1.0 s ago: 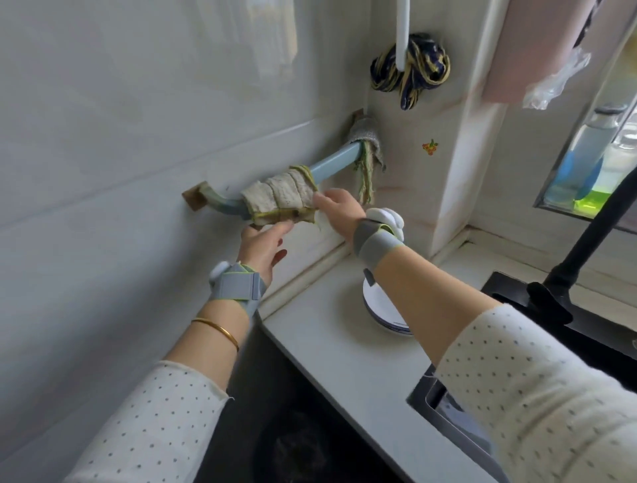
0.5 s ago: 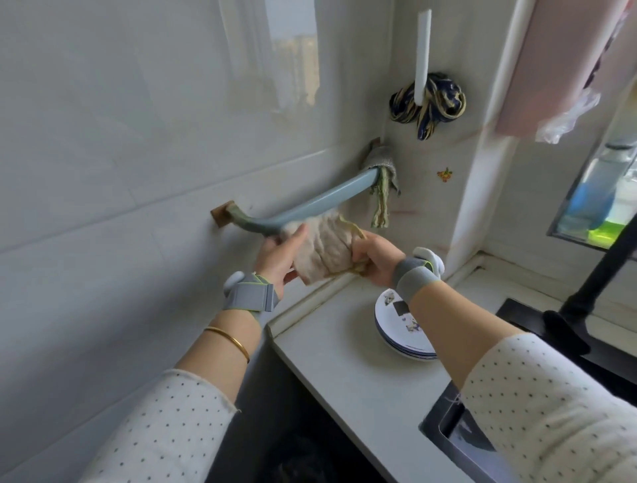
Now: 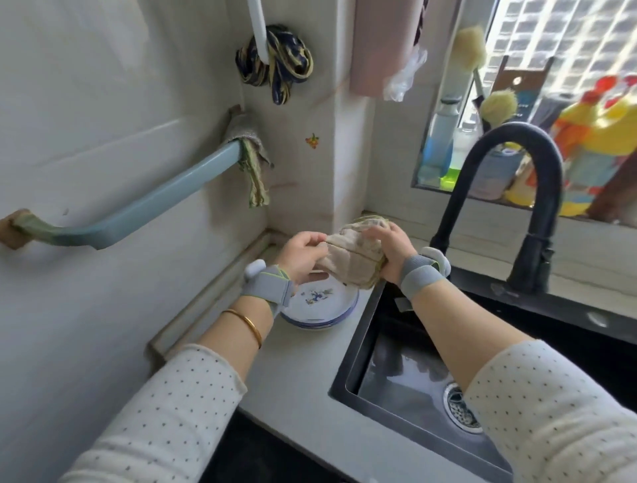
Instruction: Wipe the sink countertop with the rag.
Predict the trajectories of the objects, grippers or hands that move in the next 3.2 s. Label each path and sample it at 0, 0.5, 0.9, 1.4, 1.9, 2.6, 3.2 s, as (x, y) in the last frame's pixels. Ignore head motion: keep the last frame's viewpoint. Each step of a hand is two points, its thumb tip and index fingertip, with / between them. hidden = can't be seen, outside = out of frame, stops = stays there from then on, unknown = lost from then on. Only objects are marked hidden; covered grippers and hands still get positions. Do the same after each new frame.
beige rag with green trim: (354, 253) (383, 279) (380, 264) (380, 313) (522, 320) (482, 273) (542, 292)
left hand: (326, 250)/(328, 240) (351, 252)/(363, 249) (354, 244)/(366, 240) (378, 266)/(392, 265) (449, 322)/(455, 317) (488, 335)/(478, 322) (526, 346)/(514, 332)
right hand: (361, 234)/(361, 228) (373, 278)/(375, 275) (380, 280)/(369, 263) (387, 319)/(378, 316) (531, 319)/(527, 304) (479, 287)/(468, 273) (555, 323)/(535, 295)

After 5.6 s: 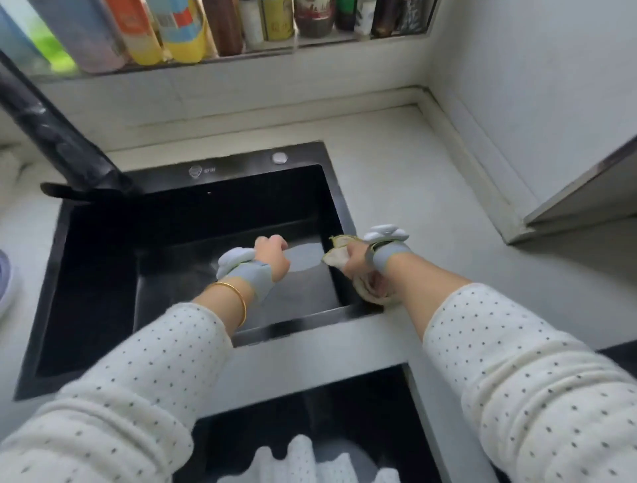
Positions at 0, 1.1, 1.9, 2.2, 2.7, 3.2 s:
beige rag with green trim: (356, 267) (20, 423) (15, 443) outside hidden outside
left hand: (278, 257)/(280, 247) outside outside outside unknown
right hand: (347, 275)/(352, 264) (6, 447)/(20, 419) outside outside unknown

